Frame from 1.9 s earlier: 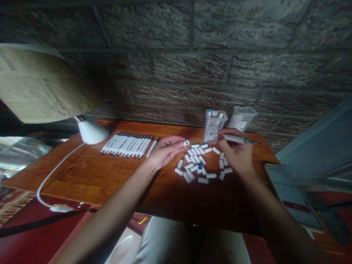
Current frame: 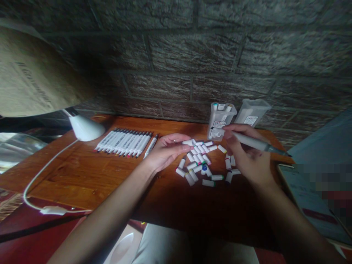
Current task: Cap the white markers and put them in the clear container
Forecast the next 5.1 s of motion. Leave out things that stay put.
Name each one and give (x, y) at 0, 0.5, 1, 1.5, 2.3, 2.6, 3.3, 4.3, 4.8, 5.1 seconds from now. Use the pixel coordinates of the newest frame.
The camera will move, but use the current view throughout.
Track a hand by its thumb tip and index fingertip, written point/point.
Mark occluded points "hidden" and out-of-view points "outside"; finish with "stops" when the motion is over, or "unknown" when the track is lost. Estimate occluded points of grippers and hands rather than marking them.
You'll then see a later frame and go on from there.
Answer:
white dual-tip marker: (249, 141) (241, 137) (226, 150) (247, 136) (227, 134) (235, 120) (231, 141) (251, 129) (250, 125) (250, 124)
left hand: (190, 149)/(190, 139) (189, 139)/(191, 141) (191, 141)/(192, 147) (187, 137)/(187, 143) (186, 139)/(187, 143) (186, 139)/(188, 143) (192, 142)/(194, 146) (192, 144)/(194, 144) (190, 141)/(193, 145) (189, 139)/(192, 145)
right hand: (226, 134)/(223, 131) (216, 139)/(215, 134) (205, 152)/(200, 147) (226, 133)/(224, 134) (224, 131)/(234, 114) (237, 125)/(233, 118) (212, 145)/(207, 142) (229, 131)/(225, 131) (233, 125)/(230, 137) (234, 125)/(232, 138)

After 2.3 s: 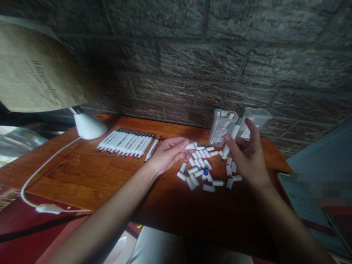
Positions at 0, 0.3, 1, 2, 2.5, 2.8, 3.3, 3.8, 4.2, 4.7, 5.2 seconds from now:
white dual-tip marker: (230, 141) (239, 128) (235, 148) (254, 138) (253, 134) (253, 132) (248, 134) (247, 135) (247, 134) (240, 135) (235, 135)
left hand: (191, 143)/(190, 148) (191, 143)/(191, 147) (196, 147)/(197, 150) (196, 149)/(197, 149) (194, 146)/(196, 149) (194, 144)/(195, 150) (193, 146)/(193, 148) (191, 140)/(193, 147) (192, 148)/(191, 149) stops
right hand: (227, 137)/(237, 122) (241, 133)/(237, 126) (215, 151)/(211, 147) (233, 138)/(228, 137) (236, 133)/(233, 144) (238, 132)/(235, 145) (235, 133)/(233, 148) (234, 133)/(230, 146) (232, 132)/(231, 146) (229, 134)/(228, 148) (224, 137)/(223, 148)

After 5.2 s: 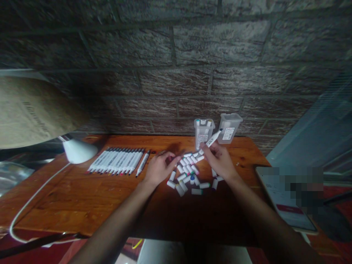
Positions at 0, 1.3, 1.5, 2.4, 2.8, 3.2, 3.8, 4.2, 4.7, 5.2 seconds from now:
white dual-tip marker: (211, 142) (212, 141) (209, 142) (212, 144) (210, 145) (208, 147) (209, 146) (209, 153) (206, 154) (210, 151)
white cap with teal end: hidden (181, 141) (174, 140) (186, 151) (188, 152) (188, 152) (189, 152) (195, 160) (197, 161) (193, 154)
left hand: (179, 159)/(177, 159) (183, 144)/(185, 135) (175, 143)/(175, 137) (187, 156)/(183, 149) (191, 159)/(189, 151) (190, 154)/(190, 149) (190, 156)/(193, 151) (197, 167)/(201, 162) (196, 171)/(195, 170) (190, 159)/(193, 155)
right hand: (201, 145)/(203, 154) (206, 142)/(206, 152) (202, 145)/(200, 154) (205, 142)/(203, 151) (199, 145)/(199, 155) (199, 147)/(199, 148) (201, 145)/(203, 159) (204, 145)/(211, 157) stops

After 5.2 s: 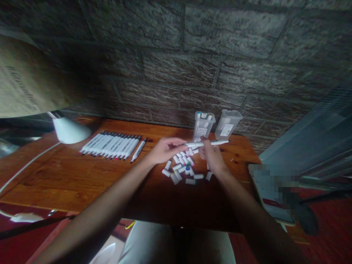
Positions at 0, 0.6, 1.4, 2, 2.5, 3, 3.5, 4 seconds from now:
white dual-tip marker: (208, 144) (190, 131) (188, 128) (187, 132) (193, 134) (198, 146) (194, 149) (193, 151)
white cap with teal end: (191, 145) (173, 131) (170, 130) hidden hidden (181, 146) (176, 149) (178, 151)
white cap with teal end: hidden hidden (193, 167) (221, 128) (216, 133) (215, 145) (209, 149) (204, 150)
left hand: (188, 149)/(190, 147) (175, 134)/(177, 130) (173, 131)/(173, 130) (175, 133)/(176, 129) (179, 138)/(179, 134) (187, 149)/(189, 147) (188, 149)/(184, 155) (189, 153)/(189, 155)
right hand: (200, 137)/(207, 152) (191, 169)/(188, 167) (195, 172)/(193, 172) (222, 130)/(223, 125) (213, 133)/(215, 133) (216, 131)/(210, 141) (206, 138)/(200, 140) (202, 138)/(197, 144)

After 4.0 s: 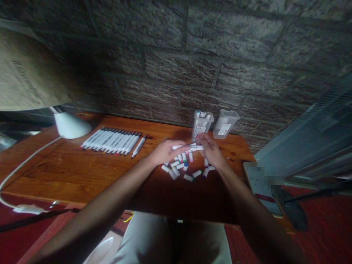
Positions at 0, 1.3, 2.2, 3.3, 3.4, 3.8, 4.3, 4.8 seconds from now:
white dual-tip marker: (191, 148) (181, 141) (208, 142) (219, 132) (224, 122) (214, 104) (204, 119) (203, 117)
white cap with teal end: (177, 147) (179, 130) (216, 133) (226, 115) (234, 106) (220, 96) (205, 115) (204, 114)
white cap with teal end: (202, 147) (184, 153) (200, 151) (213, 150) (214, 138) hidden hidden hidden
left hand: (188, 150)/(188, 152) (182, 138)/(182, 124) (183, 141)/(186, 130) (151, 117)/(174, 118) (150, 117)/(173, 117) (151, 117)/(173, 118) (153, 118)/(176, 121) (156, 117)/(177, 123)
right hand: (200, 136)/(196, 141) (182, 158)/(179, 155) (189, 151)/(196, 155) (220, 122)/(215, 121) (229, 109)/(224, 110) (211, 103)/(222, 91) (204, 113)/(205, 113) (207, 114)/(205, 113)

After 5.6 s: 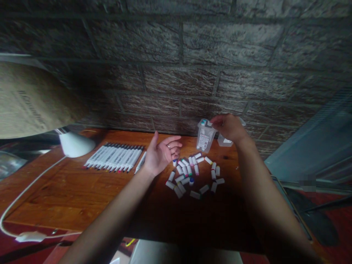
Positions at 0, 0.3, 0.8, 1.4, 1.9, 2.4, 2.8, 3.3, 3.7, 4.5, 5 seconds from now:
white dual-tip marker: (140, 162) (140, 162) (140, 162) (140, 162) (140, 162) (140, 162) (140, 162) (140, 162) (143, 163) (149, 166) (169, 155)
left hand: (158, 132)/(180, 138) (158, 133)/(180, 138) (160, 133)/(180, 138) (162, 133)/(182, 140) (162, 133)/(182, 140) (162, 133)/(183, 140) (164, 134)/(184, 141) (162, 132)/(181, 139) (168, 135)/(173, 140) (155, 160)/(155, 160) (169, 151)/(172, 144)
right hand: (214, 125)/(210, 124) (216, 126)/(213, 125) (208, 120)/(206, 120) (203, 126)/(201, 125) (208, 123)/(205, 122) (204, 126)/(205, 120) (204, 127)/(204, 123) (203, 132)/(205, 120) (206, 132)/(205, 119) (217, 127)/(213, 130) (196, 160)/(196, 169)

